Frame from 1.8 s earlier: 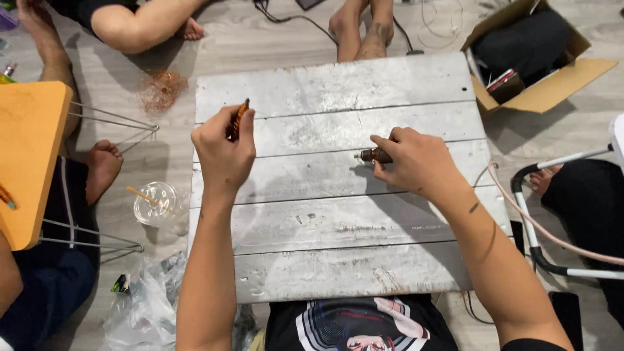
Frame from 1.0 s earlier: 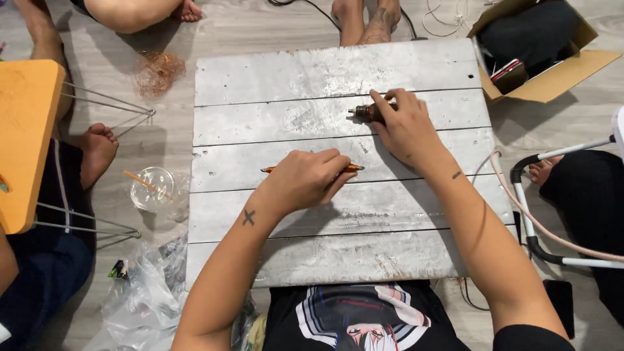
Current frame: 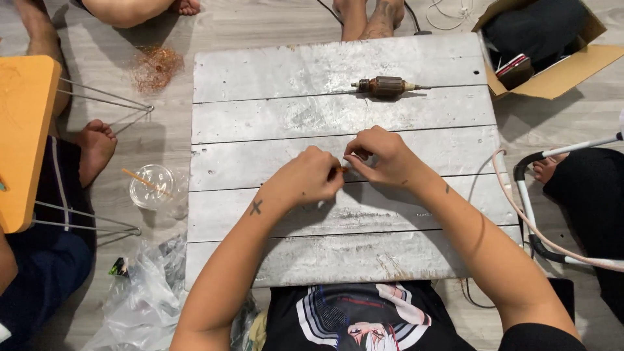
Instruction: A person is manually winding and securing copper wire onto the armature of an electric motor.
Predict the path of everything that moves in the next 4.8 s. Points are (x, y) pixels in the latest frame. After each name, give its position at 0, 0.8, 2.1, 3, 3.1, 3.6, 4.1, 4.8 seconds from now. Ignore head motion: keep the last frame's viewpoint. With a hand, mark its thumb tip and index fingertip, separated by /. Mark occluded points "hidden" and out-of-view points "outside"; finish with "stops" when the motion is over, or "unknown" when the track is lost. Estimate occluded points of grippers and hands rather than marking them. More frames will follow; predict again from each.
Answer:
brown electric motor armature: (389, 87) (389, 87) (389, 87) (392, 102) (387, 108) (387, 104) (429, 95) (400, 108)
stick wrapped in copper wire: (320, 169) (323, 162) (335, 125) (311, 123) (310, 113) (325, 117) (289, 101) (272, 78)
left hand: (339, 173)/(327, 183) (336, 159)/(333, 170) (348, 126)/(342, 132) (328, 120)/(316, 128) (322, 111)/(313, 119) (339, 114)/(333, 108) (301, 98)/(305, 112) (287, 72)/(287, 81)
right hand: (349, 155)/(349, 154) (346, 139)/(350, 140) (356, 124)/(357, 122) (386, 113)/(383, 91) (387, 117)/(378, 98) (374, 116)/(382, 92) (437, 94)/(409, 87) (388, 117)/(392, 94)

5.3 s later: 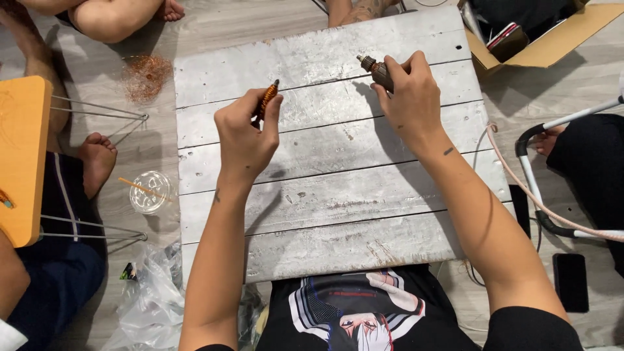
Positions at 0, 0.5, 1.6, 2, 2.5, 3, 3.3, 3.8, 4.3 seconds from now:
brown electric motor armature: (384, 76) (404, 67) (371, 90) (364, 92) (354, 82) stops
stick wrapped in copper wire: (266, 102) (266, 117) (209, 107) (333, 203) (291, 152) (293, 138) (294, 141) (305, 159) (300, 135)
left hand: (280, 97)/(278, 97) (281, 111)/(283, 111) (220, 91)/(230, 102) (367, 203)/(364, 203) (327, 151)/(322, 148) (317, 134)/(314, 132) (319, 139)/(314, 133) (317, 158)/(320, 156) (305, 138)/(309, 134)
right hand: (379, 85)/(386, 59) (396, 67)/(396, 62) (367, 102)/(364, 74) (361, 103)/(358, 77) (358, 126)/(330, 114) (330, 146)/(329, 143) (331, 142)/(330, 141) (335, 132)/(332, 129) (330, 148)/(332, 145)

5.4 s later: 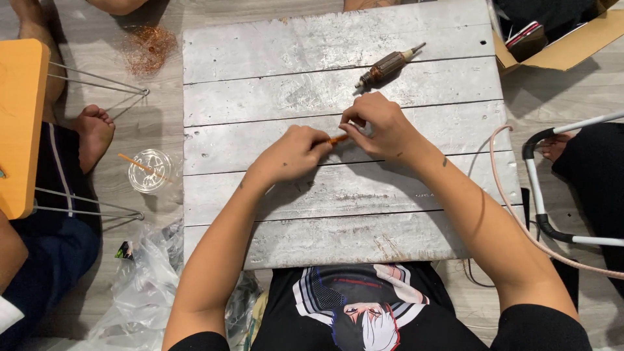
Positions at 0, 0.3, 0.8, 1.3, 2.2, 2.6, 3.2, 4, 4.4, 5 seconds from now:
brown electric motor armature: (389, 65) (389, 65) (389, 65) (389, 65) (389, 65) (382, 80) (385, 86) (404, 84) (398, 122) (382, 122)
stick wrapped in copper wire: (320, 146) (316, 117) (322, 134) (333, 122) (327, 114) (333, 115) (306, 123) (298, 114) (264, 84) (260, 90)
left hand: (325, 146)/(329, 154) (318, 125)/(323, 130) (327, 135)/(331, 144) (329, 128)/(338, 133) (331, 118)/(334, 113) (347, 117)/(340, 117) (334, 117)/(322, 117) (315, 112)/(313, 119) (272, 78)/(277, 92) (269, 77)/(272, 86)
right hand: (343, 122)/(344, 123) (343, 128)/(340, 123) (343, 124)/(345, 122) (350, 119)/(349, 114) (349, 120)/(348, 115) (364, 105)/(358, 90) (368, 99)/(368, 70) (394, 79)/(387, 63) (374, 134)/(389, 107) (378, 115)/(382, 102)

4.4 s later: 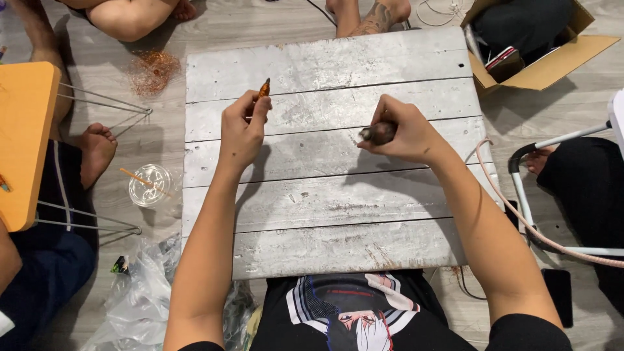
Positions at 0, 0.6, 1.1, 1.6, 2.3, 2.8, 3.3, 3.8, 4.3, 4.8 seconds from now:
brown electric motor armature: (382, 133) (370, 133) (374, 115) (391, 104) (399, 92) (368, 99) (368, 91) (367, 82) stops
stick wrapped in copper wire: (259, 100) (255, 105) (260, 105) (242, 97) (203, 88) (257, 110) (274, 117) (281, 120) (307, 133) (320, 151)
left hand: (267, 95)/(272, 108) (264, 93)/(266, 102) (270, 98)/(273, 101) (251, 87)/(255, 94) (209, 79)/(222, 91) (267, 105)/(273, 114) (288, 112)/(290, 118) (295, 117)/(297, 121) (318, 133)/(319, 136) (327, 157)/(324, 161)
right hand: (363, 146)/(376, 121) (367, 128)/(370, 116) (370, 126)/(380, 103) (382, 96)/(391, 88) (387, 98)/(393, 77) (362, 108)/(360, 85) (375, 105)/(369, 70) (374, 101)/(368, 70) (325, 141)/(323, 133) (333, 147)/(332, 146)

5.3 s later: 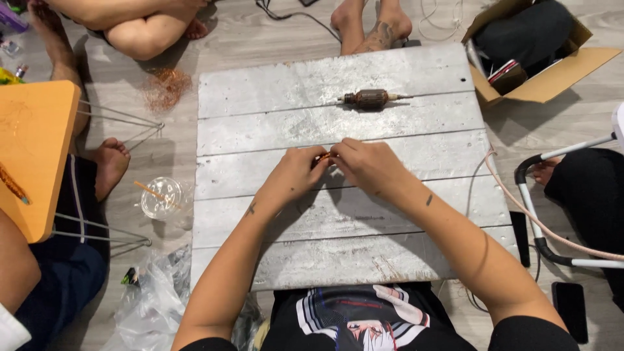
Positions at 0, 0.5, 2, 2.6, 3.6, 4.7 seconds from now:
stick wrapped in copper wire: (320, 159) (320, 161) (316, 152) (325, 166) (322, 144) (330, 143)
left hand: (329, 162)/(328, 162) (328, 168)/(329, 169) (324, 159)/(323, 157) (328, 175)/(331, 173) (331, 149)/(330, 154) (338, 147)/(336, 155)
right hand: (334, 160)/(335, 155) (340, 165)/(339, 164) (340, 167)/(340, 164) (343, 161)/(340, 160) (341, 156)/(342, 154) (347, 156)/(348, 154)

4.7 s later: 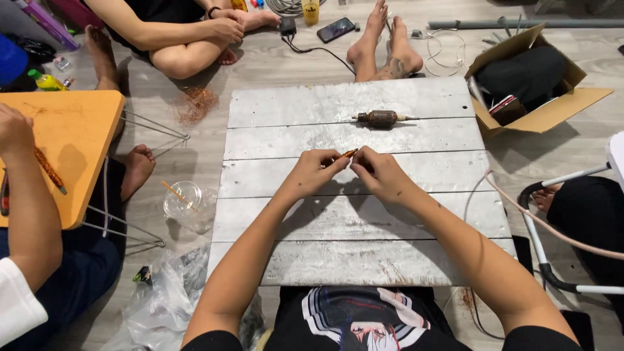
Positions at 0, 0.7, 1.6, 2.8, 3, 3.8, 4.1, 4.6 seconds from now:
stick wrapped in copper wire: (339, 158) (344, 178) (333, 153) (340, 165) stops
left hand: (347, 162)/(344, 170) (349, 179)/(350, 181) (340, 152)/(346, 157) (335, 152)/(347, 151) (333, 151)/(345, 150) (327, 149)/(338, 147) stops
right hand: (354, 171)/(355, 169) (357, 177)/(359, 175) (365, 158)/(363, 162) (342, 173)/(335, 184) (341, 173)/(336, 181) (348, 177)/(337, 190) (349, 176)/(339, 186) (349, 169)/(338, 183)

